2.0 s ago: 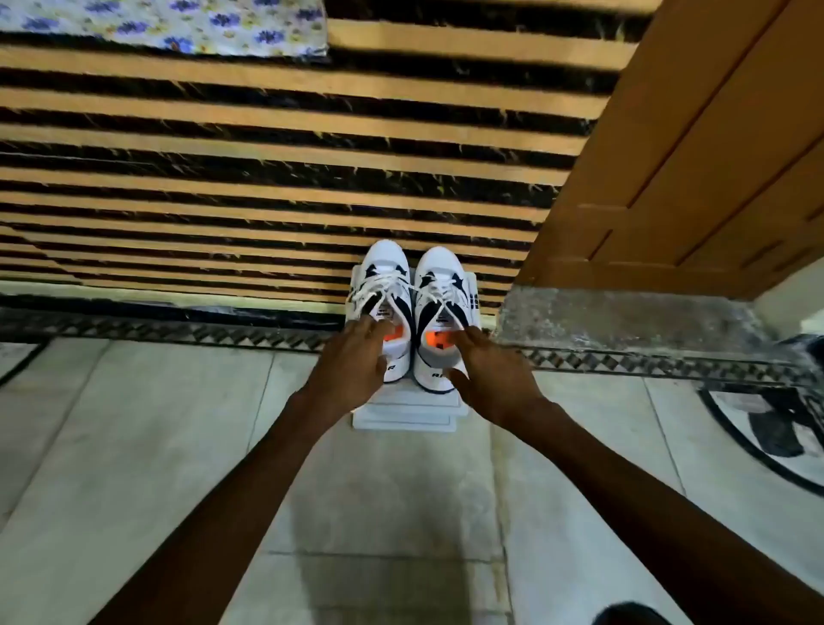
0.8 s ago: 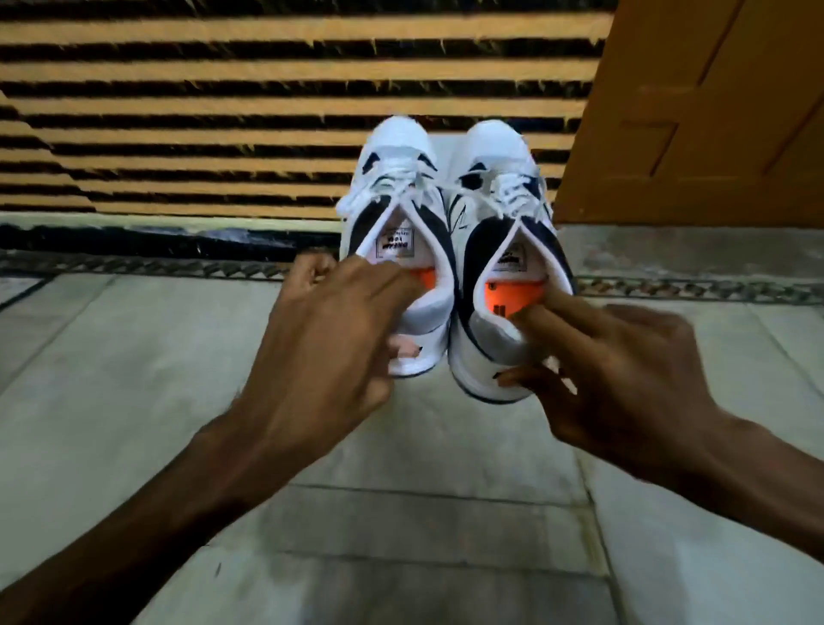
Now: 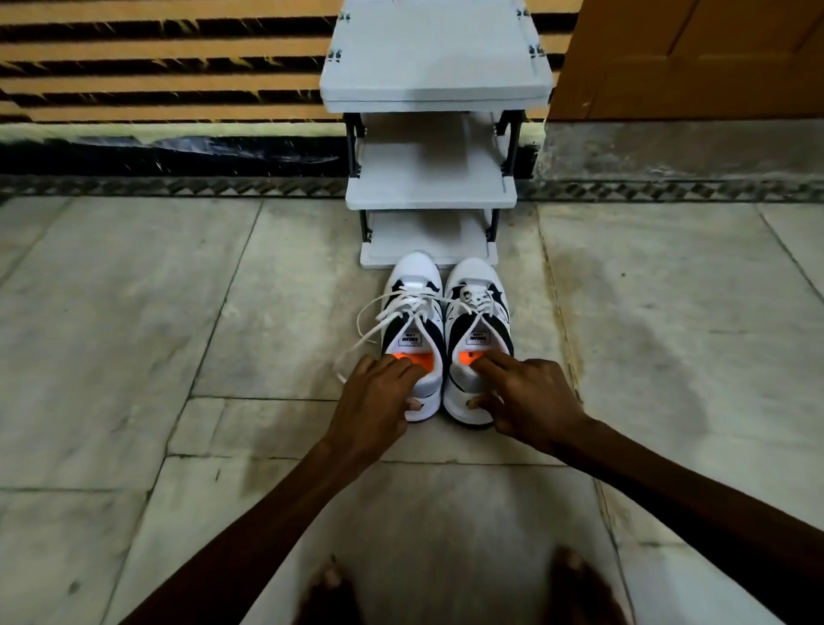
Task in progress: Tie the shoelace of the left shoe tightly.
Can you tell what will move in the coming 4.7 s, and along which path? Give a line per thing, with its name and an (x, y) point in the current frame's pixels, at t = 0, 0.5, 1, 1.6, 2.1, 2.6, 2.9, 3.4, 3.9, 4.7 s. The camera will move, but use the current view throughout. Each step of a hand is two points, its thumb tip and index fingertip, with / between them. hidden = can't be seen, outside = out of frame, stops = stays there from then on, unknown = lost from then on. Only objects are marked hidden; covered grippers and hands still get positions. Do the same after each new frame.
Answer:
left hand: (399, 413)/(416, 389) (394, 405)/(413, 372) (389, 327)/(387, 324) (396, 311)/(392, 306) (379, 240)/(379, 247) (378, 232)/(385, 239) (366, 235)/(379, 239) (373, 260)/(389, 266) (395, 306)/(392, 285) (397, 287)/(384, 293)
right hand: (486, 412)/(479, 374) (503, 414)/(482, 384) (438, 330)/(451, 335) (406, 300)/(422, 310) (430, 244)/(420, 272) (379, 303)/(385, 311) (379, 305)/(379, 304) (392, 274)/(401, 297) (402, 262)/(407, 280) (409, 272)/(413, 280)

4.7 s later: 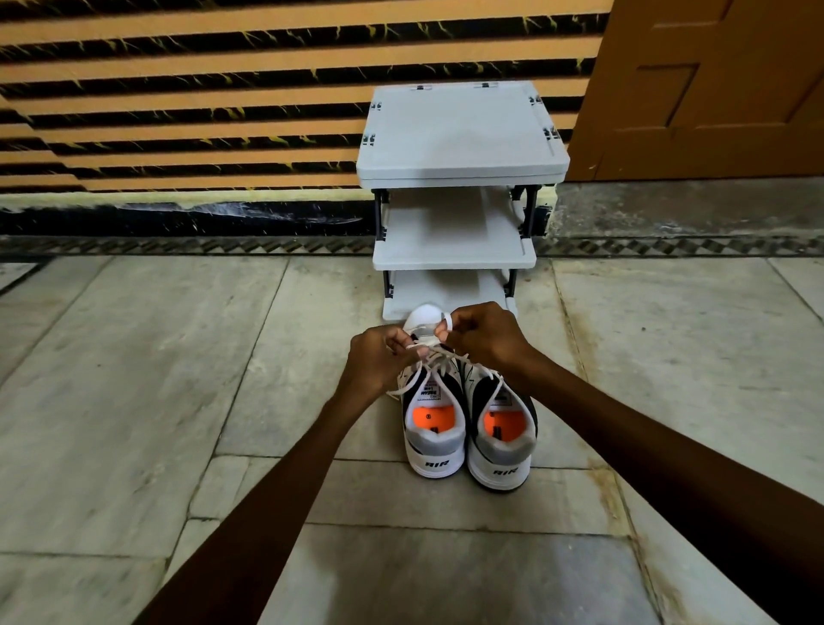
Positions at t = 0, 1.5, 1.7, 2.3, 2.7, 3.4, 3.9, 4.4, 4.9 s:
left hand: (426, 345)/(413, 351) (419, 369)/(414, 374) (420, 373)/(417, 368) (401, 363)/(399, 357) (389, 375)/(389, 370) (420, 328)/(425, 321) (425, 330)/(421, 318) (436, 349)/(443, 318) (434, 359)/(440, 327)
right hand: (439, 332)/(442, 340) (439, 370)/(439, 366) (444, 368)/(439, 367) (453, 372)/(450, 373) (451, 376)/(458, 368) (447, 320)/(440, 318) (437, 323)/(434, 322) (445, 345)/(429, 343) (428, 344)/(443, 326)

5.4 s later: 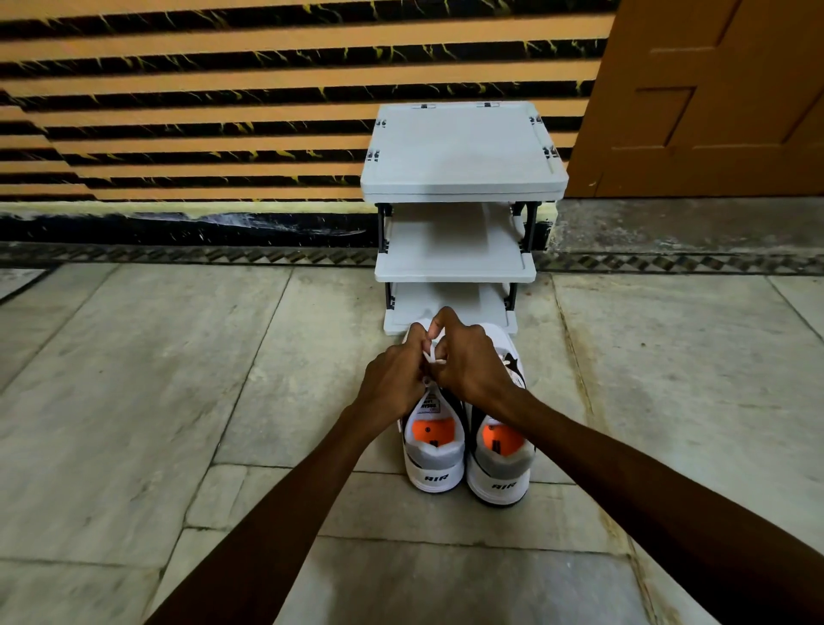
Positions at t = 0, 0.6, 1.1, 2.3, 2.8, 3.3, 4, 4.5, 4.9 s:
white and black sneaker: (433, 410) (431, 410) (430, 409) (431, 405) (431, 406) (431, 406) (428, 407) (427, 406) (414, 403)
left hand: (426, 375)/(424, 346) (421, 371)/(422, 347) (416, 360)/(435, 369) (399, 341)/(406, 350) (406, 339)/(414, 361) (418, 351)/(412, 371) (414, 365)/(424, 352) (428, 375)/(408, 362) (407, 404)/(394, 363)
right hand: (426, 368)/(433, 337) (442, 374)/(427, 354) (440, 374)/(422, 356) (443, 363)/(436, 360) (436, 336)/(431, 354) (434, 365)/(440, 391) (439, 374)/(443, 395) (427, 410)/(441, 366) (426, 398)/(424, 383)

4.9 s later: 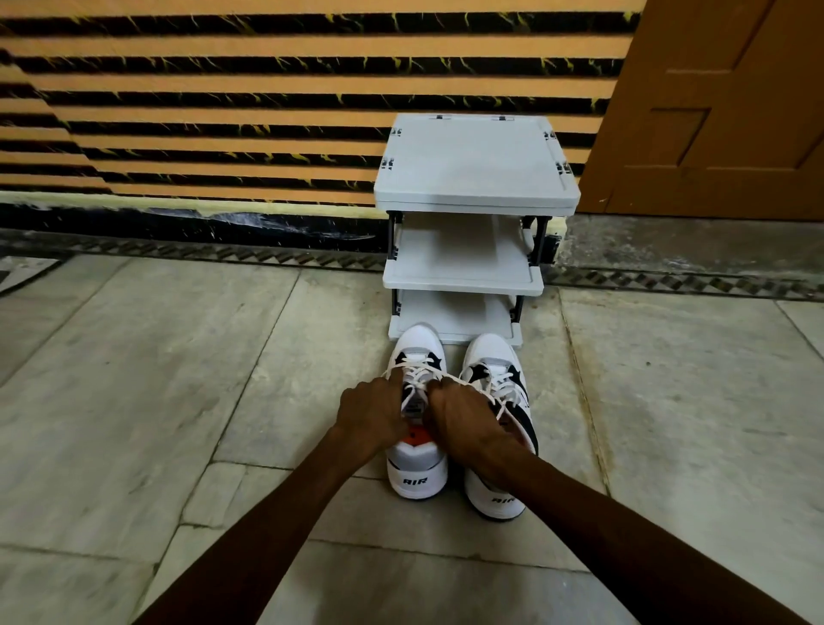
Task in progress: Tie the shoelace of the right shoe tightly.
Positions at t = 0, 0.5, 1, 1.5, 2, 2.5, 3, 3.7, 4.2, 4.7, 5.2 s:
white and black sneaker: (498, 423) (498, 423) (498, 424) (502, 423) (488, 415) (509, 428) (510, 429) (512, 434) (507, 432) (503, 433) (501, 435)
left hand: (409, 412)/(398, 370) (403, 403)/(384, 370) (471, 391)/(467, 399) (499, 394)/(491, 400) (486, 373)/(491, 374) (495, 372)/(506, 387) (501, 405)/(498, 392) (497, 363)/(503, 378) (473, 407)/(454, 371) (442, 416)/(429, 367) (505, 408)/(495, 408)
right hand: (428, 406)/(427, 391) (405, 398)/(418, 383) (498, 408)/(514, 385) (508, 394)/(515, 403) (526, 398)/(511, 397) (536, 388)/(525, 395) (514, 400)/(515, 398) (524, 347)/(520, 376) (502, 406)/(509, 404) (486, 420)/(502, 406) (518, 383)/(514, 403)

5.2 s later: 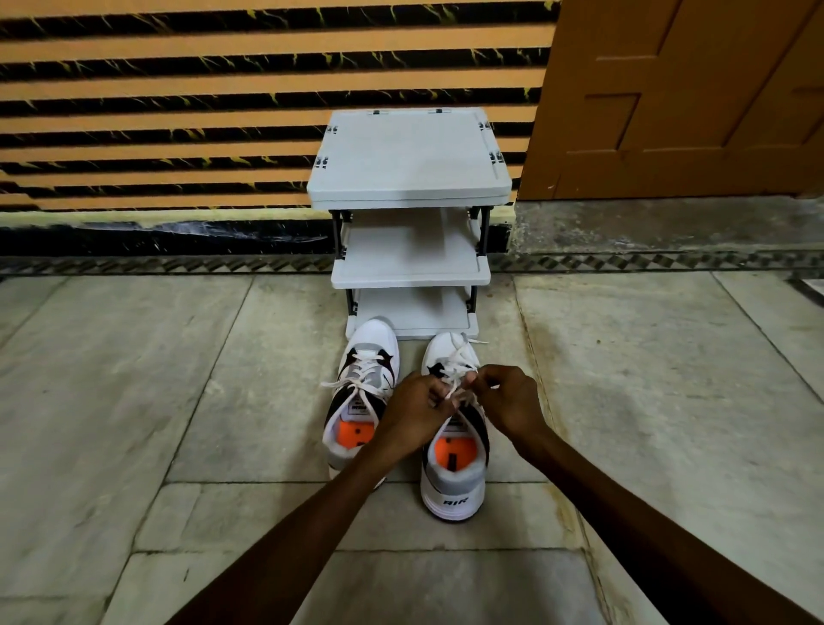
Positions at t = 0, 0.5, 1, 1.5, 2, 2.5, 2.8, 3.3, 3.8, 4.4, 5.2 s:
left hand: (457, 398)/(449, 398) (446, 344)/(441, 348) (437, 344)/(439, 359) (453, 403)/(450, 387) (453, 386)/(453, 387) (454, 377)/(445, 381) (449, 353)/(443, 363) (385, 406)/(378, 380) (458, 409)/(444, 412) (444, 408)/(445, 404) (451, 392)/(454, 395)
right hand: (468, 372)/(466, 392) (458, 369)/(458, 390) (446, 356)/(454, 385) (462, 354)/(462, 376) (455, 361)/(459, 379) (466, 362)/(472, 382) (459, 364)/(465, 381) (499, 391)/(508, 401) (465, 389)/(466, 367) (469, 409)/(469, 396) (463, 408)/(463, 402)

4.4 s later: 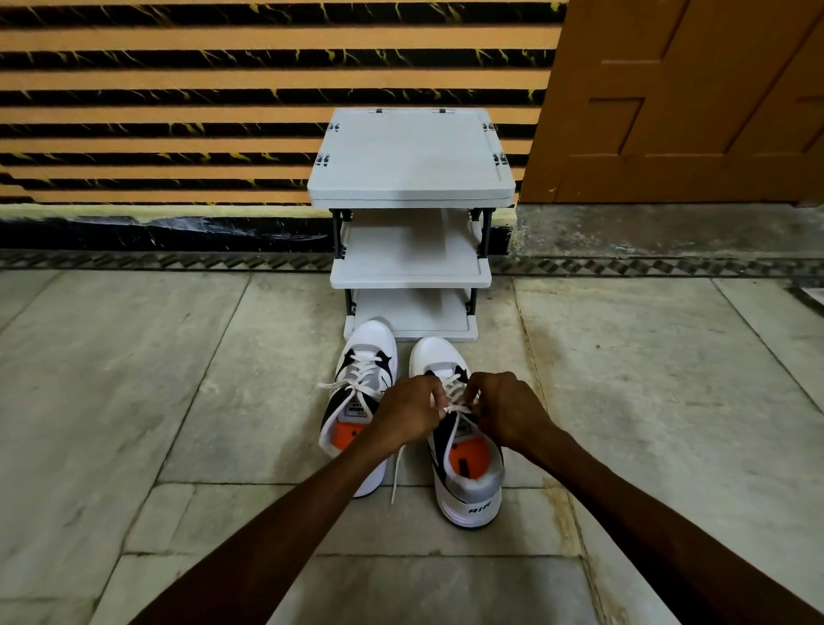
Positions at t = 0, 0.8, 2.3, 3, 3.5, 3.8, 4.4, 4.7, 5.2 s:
left hand: (443, 412)/(444, 408) (450, 396)/(453, 399) (452, 369)/(459, 373) (456, 367)/(451, 354) (456, 384)/(453, 349) (455, 388)/(468, 353) (457, 399)/(468, 360) (451, 397)/(466, 363) (451, 396)/(453, 359)
right hand: (468, 413)/(468, 400) (462, 413)/(462, 406) (479, 368)/(461, 372) (471, 362)/(462, 361) (475, 378)/(459, 368) (473, 386)/(461, 375) (458, 377)/(461, 365) (453, 385)/(471, 363) (463, 393)/(463, 364)

